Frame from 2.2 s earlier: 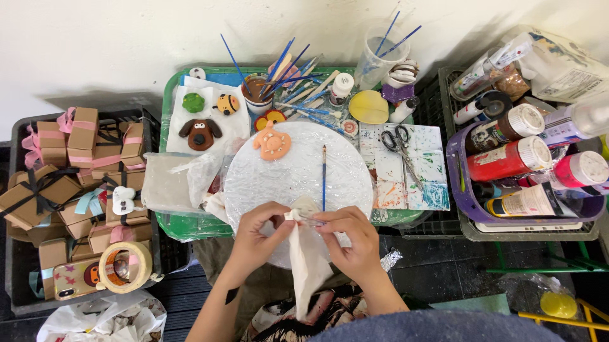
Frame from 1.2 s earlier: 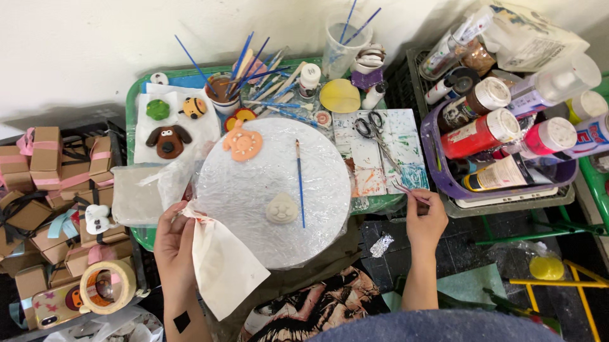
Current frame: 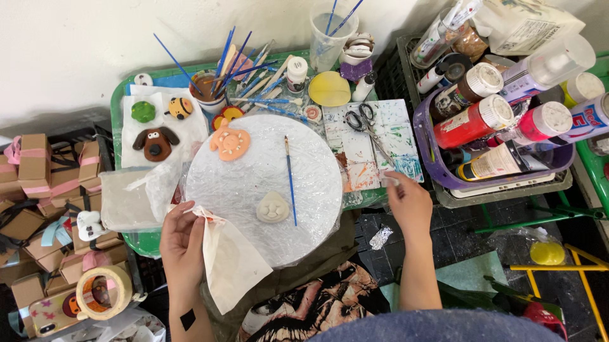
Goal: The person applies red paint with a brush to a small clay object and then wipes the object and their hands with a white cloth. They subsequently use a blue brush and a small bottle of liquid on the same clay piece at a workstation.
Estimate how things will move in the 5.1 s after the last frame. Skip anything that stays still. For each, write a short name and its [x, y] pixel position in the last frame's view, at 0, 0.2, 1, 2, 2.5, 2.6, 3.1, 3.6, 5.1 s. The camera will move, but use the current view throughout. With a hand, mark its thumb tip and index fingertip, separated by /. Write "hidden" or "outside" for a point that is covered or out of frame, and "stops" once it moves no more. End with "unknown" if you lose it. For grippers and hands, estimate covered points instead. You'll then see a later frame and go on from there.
large white cloth with red stains: [231, 258] [231, 259] [229, 259] [228, 259] [228, 259] [227, 258] [227, 258] [227, 259] [284, 271]
thin pink paintbrush: [391, 181] [384, 182] [384, 177] [389, 177] [407, 181] [407, 179] [408, 178] [397, 181] [325, 225]
left hand: [202, 220]/[193, 203] [202, 221]/[193, 204] [203, 220]/[196, 204] [203, 219]/[196, 203] [203, 220]/[194, 204] [203, 219]/[194, 204] [203, 219]/[195, 203] [203, 219]/[195, 203] [280, 232]/[278, 209]
right hand: [392, 184]/[391, 175] [379, 183]/[380, 176] [377, 176]/[386, 179] [375, 177]/[379, 179] [392, 170]/[393, 171] [391, 172]/[395, 169] [402, 177]/[406, 169] [393, 179]/[391, 177] [321, 225]/[318, 228]

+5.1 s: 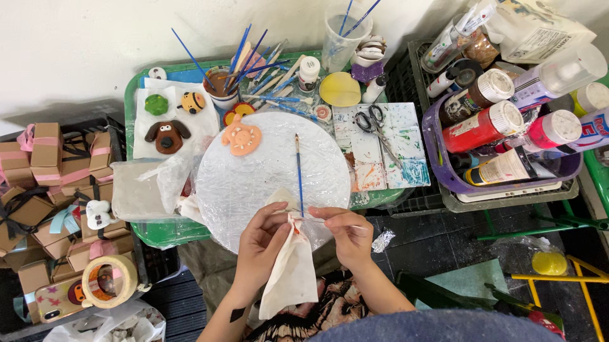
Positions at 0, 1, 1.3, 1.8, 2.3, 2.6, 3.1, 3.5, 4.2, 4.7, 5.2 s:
large white cloth with red stains: [291, 266] [219, 274] [231, 269] [239, 257] [239, 261] [239, 261] [240, 262] [241, 261] [241, 262] [246, 256] [244, 249]
thin pink paintbrush: [333, 222] [433, 194] [391, 185] [373, 191] [371, 190] [372, 188] [371, 188] [375, 187] [400, 185] [398, 171] [401, 169]
left hand: [288, 227]/[287, 205] [201, 221]/[188, 210] [204, 221]/[195, 207] [203, 222]/[196, 204] [205, 224]/[198, 206] [205, 223]/[198, 206] [208, 223]/[201, 206] [208, 223]/[200, 207] [209, 224]/[202, 207] [223, 219]/[215, 202] [224, 212]/[217, 195]
right hand: [330, 223]/[326, 225] [438, 189]/[429, 185] [392, 186]/[385, 183] [366, 195]/[366, 186] [362, 193]/[364, 189] [370, 192]/[368, 187] [363, 193]/[364, 186] [363, 192]/[365, 187] [387, 184]/[384, 185] [404, 164]/[400, 158] [396, 170]/[404, 157]

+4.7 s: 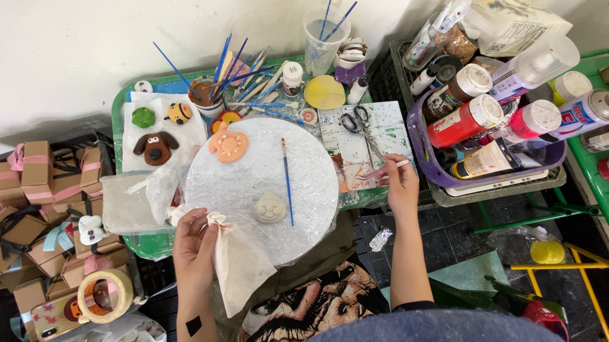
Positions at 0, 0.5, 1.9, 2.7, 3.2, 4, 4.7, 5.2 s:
large white cloth with red stains: [240, 263] [238, 255] [219, 258] [239, 242] [231, 255] [280, 200] [267, 97] [265, 101]
thin pink paintbrush: [385, 170] [388, 169] hidden [369, 174] stops
left hand: [215, 228]/[205, 212] [215, 221]/[207, 204] [193, 221]/[182, 204] [236, 235]/[229, 220] [230, 234]/[228, 229] [219, 230]/[211, 219] [231, 223]/[209, 202] [231, 223]/[211, 204]
right hand: [392, 162]/[387, 157] [384, 168]/[391, 156] [347, 173]/[348, 170] [239, 240]/[242, 208] [232, 237]/[243, 233] [297, 188]/[301, 181] [274, 97]/[277, 91] [269, 99]/[280, 94]

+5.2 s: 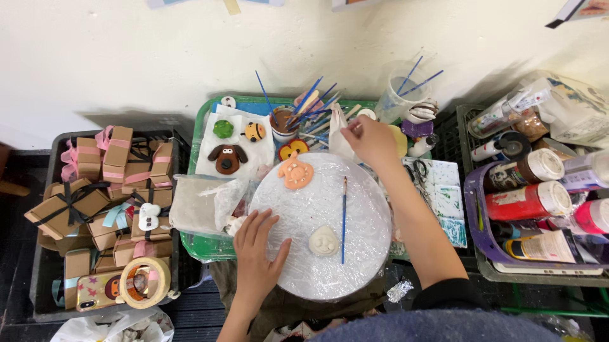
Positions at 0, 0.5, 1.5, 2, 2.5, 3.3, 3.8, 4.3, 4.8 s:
slim blue paintbrush: [344, 220] [344, 220] [344, 220] [344, 220] [349, 219] [367, 219] [381, 220] [350, 177] [311, 110]
small white clay face: [324, 241] [324, 241] [324, 241] [324, 241] [324, 241] [327, 227] stops
left hand: [288, 241]/[275, 219] [322, 270]/[314, 231] [318, 251]/[309, 226] [276, 244]/[271, 242] [278, 254]/[281, 236] [330, 245]/[320, 211] stops
right hand: [342, 133]/[352, 130] [376, 233]/[378, 238] [365, 240]/[368, 237] [366, 238]/[369, 235] [346, 229]/[351, 218] [364, 230]/[361, 215] [381, 237]/[379, 224] [356, 180]/[341, 171] [299, 116]/[294, 123]

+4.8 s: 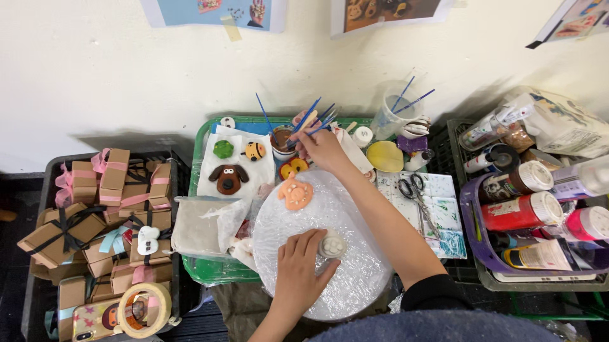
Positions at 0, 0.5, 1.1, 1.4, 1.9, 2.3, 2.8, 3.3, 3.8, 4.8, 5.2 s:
slim blue paintbrush: [312, 130] [306, 122] [286, 109] stops
long dark blue paintbrush: [316, 133] [316, 133] [316, 133] [316, 132] [315, 130] [349, 95] [415, 142] [387, 225] [396, 233] [276, 289] [273, 273]
left hand: [336, 264]/[323, 231] [337, 264]/[322, 232] [336, 264]/[322, 232] [335, 264]/[321, 232] [335, 264]/[320, 231] [335, 263]/[319, 232] [284, 264]/[275, 245] [252, 264]/[238, 247] [229, 257]/[223, 250] [227, 255]/[228, 248] [230, 259]/[230, 250]
right hand: [299, 135]/[294, 141] [294, 143]/[300, 144] [326, 150]/[328, 145] [321, 142]/[319, 129] [314, 137]/[314, 130] [351, 95]/[351, 86] [415, 144]/[418, 134] [388, 216]/[374, 218] [395, 226]/[388, 226] [272, 281]/[269, 276] [267, 268]/[263, 267]

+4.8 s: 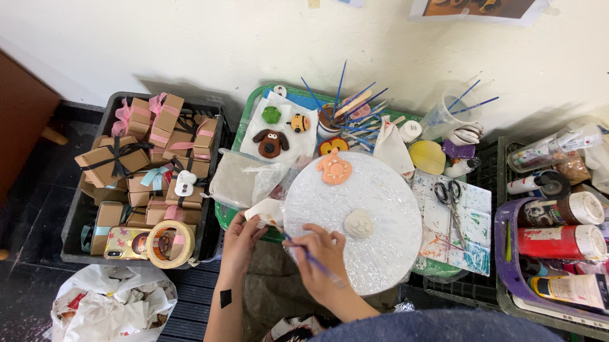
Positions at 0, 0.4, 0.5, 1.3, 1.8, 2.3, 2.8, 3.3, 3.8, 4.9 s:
long dark blue paintbrush: [306, 255] [306, 239] [306, 241] [292, 263] [469, 204] [378, 137] [383, 140] stops
small white clay face: [359, 224] [359, 224] [359, 224] [359, 224] [359, 224] [359, 224] [359, 224] [363, 230] [375, 238] [385, 240]
left hand: [255, 217]/[257, 211] [257, 221]/[259, 214] [258, 222]/[258, 214] [248, 218]/[255, 213] [255, 226]/[252, 217] [253, 222]/[246, 219] [247, 227]/[246, 229] [346, 242]/[346, 216] [348, 248]/[349, 225] [373, 264]/[374, 223]
right hand: [299, 249]/[297, 242] [297, 235]/[293, 233] [295, 235]/[290, 231] [282, 252]/[279, 243] [446, 188]/[426, 188] [407, 138]/[392, 144] [436, 215]/[433, 215] [355, 248]/[377, 212] [368, 255]/[387, 223] [511, 291]/[513, 283]

